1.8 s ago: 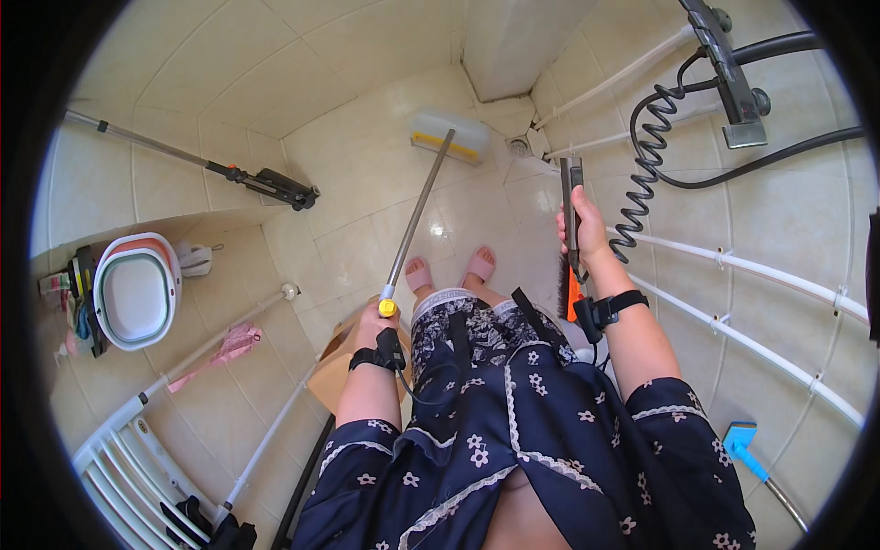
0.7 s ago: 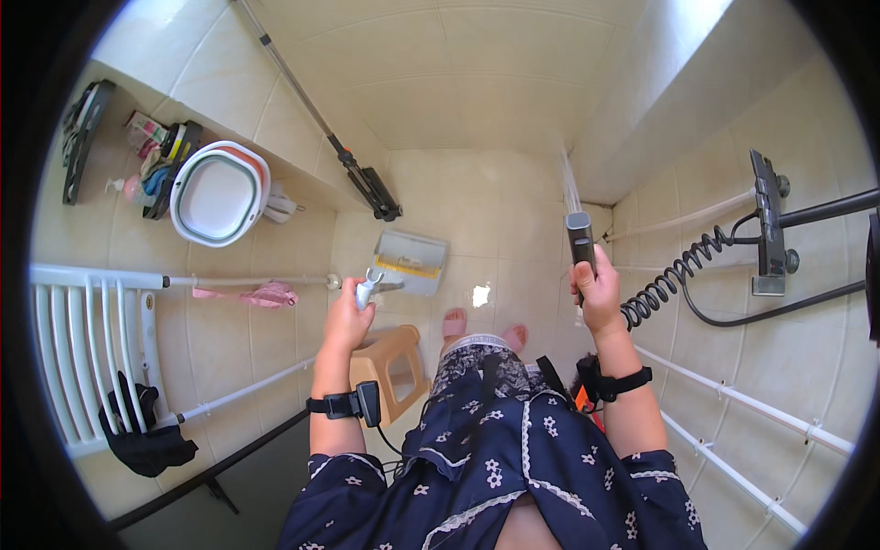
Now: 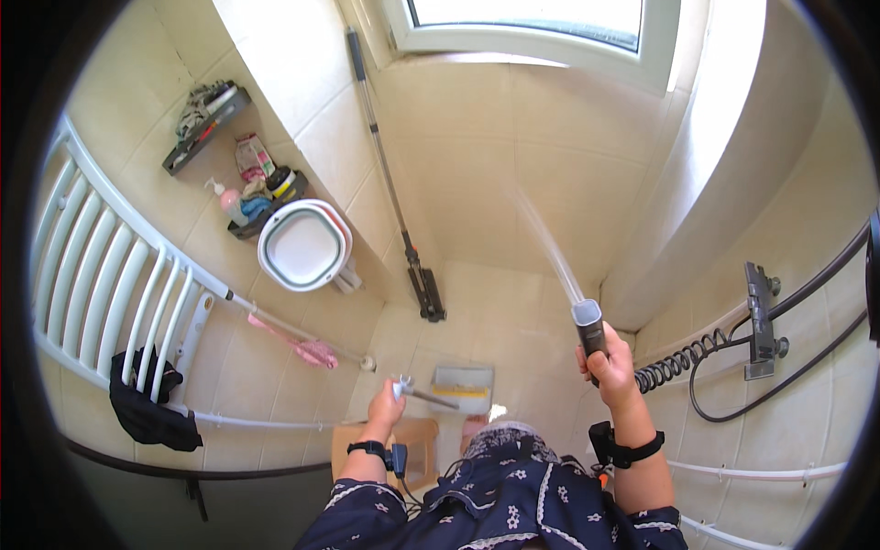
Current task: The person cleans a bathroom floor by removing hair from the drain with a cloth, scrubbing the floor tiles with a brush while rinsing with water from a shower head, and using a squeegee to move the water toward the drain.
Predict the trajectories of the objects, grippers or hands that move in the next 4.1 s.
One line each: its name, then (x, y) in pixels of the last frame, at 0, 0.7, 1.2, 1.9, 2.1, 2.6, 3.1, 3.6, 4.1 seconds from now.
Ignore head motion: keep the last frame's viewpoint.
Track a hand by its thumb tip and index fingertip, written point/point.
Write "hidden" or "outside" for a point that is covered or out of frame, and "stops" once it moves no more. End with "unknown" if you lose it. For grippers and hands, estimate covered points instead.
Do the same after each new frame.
gray long-handled dustpan: (462, 389) (478, 382) (485, 376) (522, 379) (521, 381) (528, 376) (560, 410) (557, 389) (548, 374)
dark handheld sprayer with coiled hose: (591, 337) (790, 226) (779, 246) (782, 253) (766, 260) hidden hidden hidden hidden
orange broom with red handle: (604, 478) (604, 478) (604, 478) (604, 478) (604, 478) (604, 478) (616, 549) (624, 520) (585, 403)
left hand: (403, 395)/(395, 382) (425, 384)/(421, 367) (445, 377)/(442, 359) (486, 365)/(490, 346) (492, 362)/(499, 344) (506, 348)/(497, 337) (539, 384)/(539, 374) (522, 365)/(521, 354) (547, 406)/(546, 399)
right hand: (592, 356)/(582, 337) (780, 214)/(786, 213) (770, 238)/(778, 241) (782, 237)/(792, 246) (770, 239)/(778, 251) (646, 466)/(640, 472) outside outside (557, 459)/(561, 455)

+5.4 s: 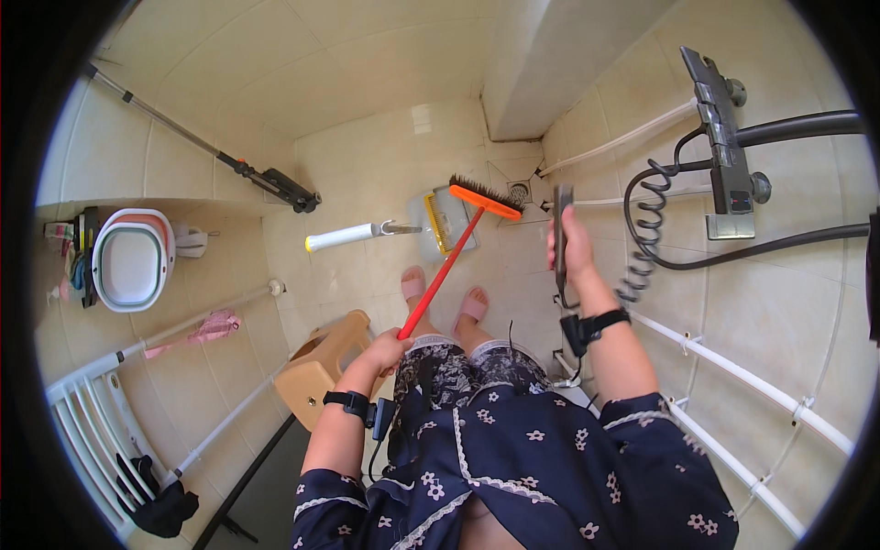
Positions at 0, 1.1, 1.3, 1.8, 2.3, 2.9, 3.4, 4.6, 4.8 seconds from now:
dark handheld sprayer with coiled hose: (562, 234) (578, 263) (554, 255) (540, 240) (569, 253) (547, 256) (558, 276) (548, 268) (536, 282)
orange broom with red handle: (444, 271) (456, 276) (455, 275) (450, 277) (445, 287) (438, 290) stops
left hand: (414, 341)/(410, 340) (416, 343)/(410, 344) (415, 344)/(410, 345) (416, 347)/(409, 345) (400, 364)/(396, 355) (398, 356)/(397, 361) stops
right hand: (570, 206)/(553, 226) (592, 243)/(571, 257) (566, 232)/(545, 250) (554, 217)/(532, 236) (583, 230)/(559, 248) (561, 237)/(540, 255) (566, 251)/(547, 268) (559, 249)/(539, 268) (547, 258)/(529, 277)

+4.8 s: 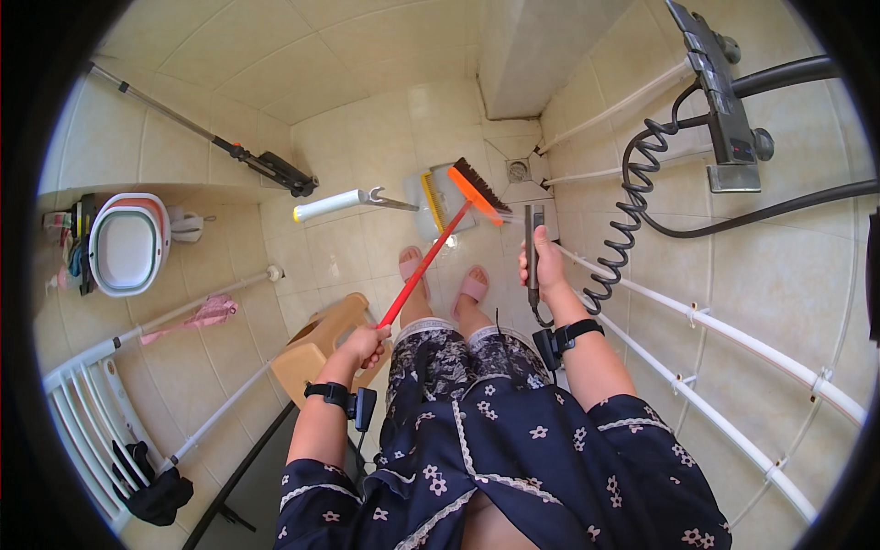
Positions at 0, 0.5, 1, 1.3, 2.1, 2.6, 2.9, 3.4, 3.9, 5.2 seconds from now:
dark handheld sprayer with coiled hose: (533, 250) (542, 232) (551, 239) (547, 253) (559, 249) (560, 257) (561, 242) (560, 259) (538, 249) (577, 259)
orange broom with red handle: (428, 258) (428, 260) (412, 270) (414, 268) (416, 266) (419, 277) (417, 283) (409, 281) (410, 281) (433, 274)
left hand: (388, 327)/(390, 336) (392, 330)/(390, 338) (373, 337)/(371, 349) (380, 336)/(374, 348) (367, 335)/(358, 338) (359, 340)/(353, 334) (348, 353)/(340, 345) (350, 341)/(340, 340) (352, 336)/(344, 332) (373, 321)/(365, 316)
right hand: (544, 225)/(526, 247) (554, 207)/(534, 226) (563, 216)/(543, 235) (556, 228)/(539, 248) (572, 224)/(550, 244) (572, 230)/(551, 249) (575, 218)/(551, 236) (571, 232)/(552, 252) (552, 224)/(530, 244) (586, 236)/(568, 254)

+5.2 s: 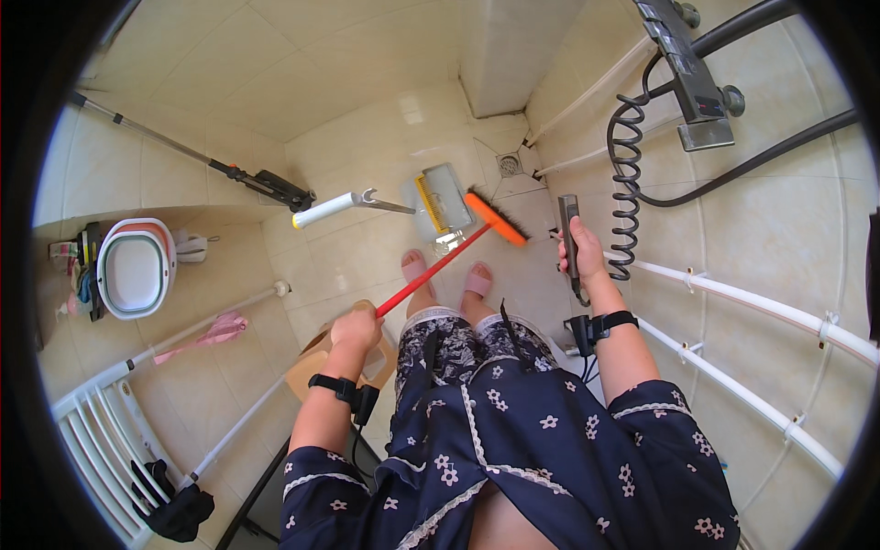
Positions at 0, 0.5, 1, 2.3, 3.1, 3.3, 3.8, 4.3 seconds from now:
dark handheld sprayer with coiled hose: (571, 241) (557, 237) (543, 225) (493, 175) (489, 200) (472, 204) (476, 215) (530, 240)
orange broom with red handle: (435, 269) (416, 267) (404, 250) (351, 248) (275, 270) (274, 273) (309, 270) (365, 261)
left hand: (380, 319)/(372, 316) (361, 313)/(353, 310) (351, 296)/(342, 295) (312, 289)/(309, 293) (207, 333)/(198, 321) (209, 336)/(200, 322) (239, 325)/(230, 315) (292, 319)/(279, 312)
right hand: (577, 216)/(562, 237) (564, 212)/(550, 235) (547, 199)/(534, 224) (485, 149)/(489, 173) (481, 179)/(485, 202) (466, 182)/(471, 208) (475, 192)/(475, 221) (524, 221)/(522, 245)

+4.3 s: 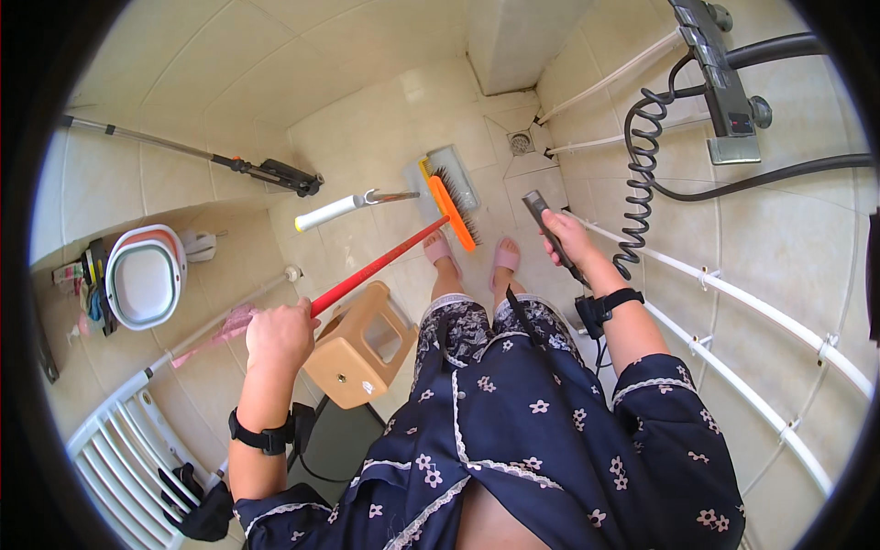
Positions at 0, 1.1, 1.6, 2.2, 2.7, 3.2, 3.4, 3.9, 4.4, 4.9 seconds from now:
dark handheld sprayer with coiled hose: (549, 231) (512, 273) (496, 272) (502, 286) (478, 324) (483, 328) (495, 331) (508, 276) hidden outside
orange broom with red handle: (385, 260) (361, 334) (352, 346) (359, 343) (354, 336) (357, 332) (362, 336) (381, 337) (395, 310) (404, 286)
left hand: (314, 325)/(300, 319) (319, 398)/(308, 391) (320, 402)/(311, 397) (319, 398)/(311, 393) (311, 393)/(303, 384) (307, 390)/(297, 380) (310, 394)/(300, 387) (328, 395)/(316, 391) (345, 386)/(332, 384) (360, 360)/(347, 363)
right hand: (543, 213)/(540, 235) (513, 241)/(520, 257) (502, 237)/(513, 253) (509, 253)/(517, 271) (483, 311)/(494, 322) (483, 326)/(496, 325) (494, 331)/(508, 325) (510, 263)/(525, 222) unknown

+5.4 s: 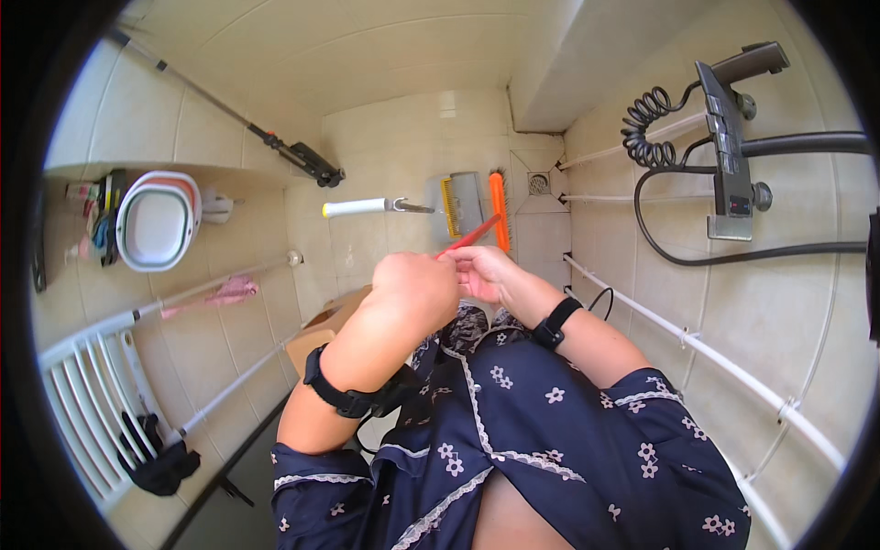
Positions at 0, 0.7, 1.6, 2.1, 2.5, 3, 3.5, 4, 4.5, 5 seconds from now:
gray long-handled dustpan: (454, 206) (451, 207) (415, 210) (414, 219) (413, 219) (421, 216) (419, 220) (424, 221) (455, 230) (520, 265)
orange broom with red handle: (467, 239) (502, 290) (509, 369) (511, 373) (547, 410) (540, 428) (530, 401) (531, 317) (561, 350) (541, 334)
left hand: (446, 284)/(430, 282) (368, 223)/(370, 201) (323, 221)/(316, 213) (322, 225)/(317, 217) (311, 226)/(308, 220) (320, 218)/(318, 209) (320, 241)/(315, 232) (340, 240)/(334, 229) (394, 253)/(386, 245) (470, 278)/(474, 274)
right hand: (450, 247)/(440, 258) (502, 340)/(500, 347) (509, 395)/(506, 397) (509, 400)/(507, 402) (547, 460)/(543, 464) (534, 482)/(530, 483) (529, 436)/(525, 442) (520, 333)/(518, 340) (552, 392)/(550, 392) (527, 346)/(520, 344)

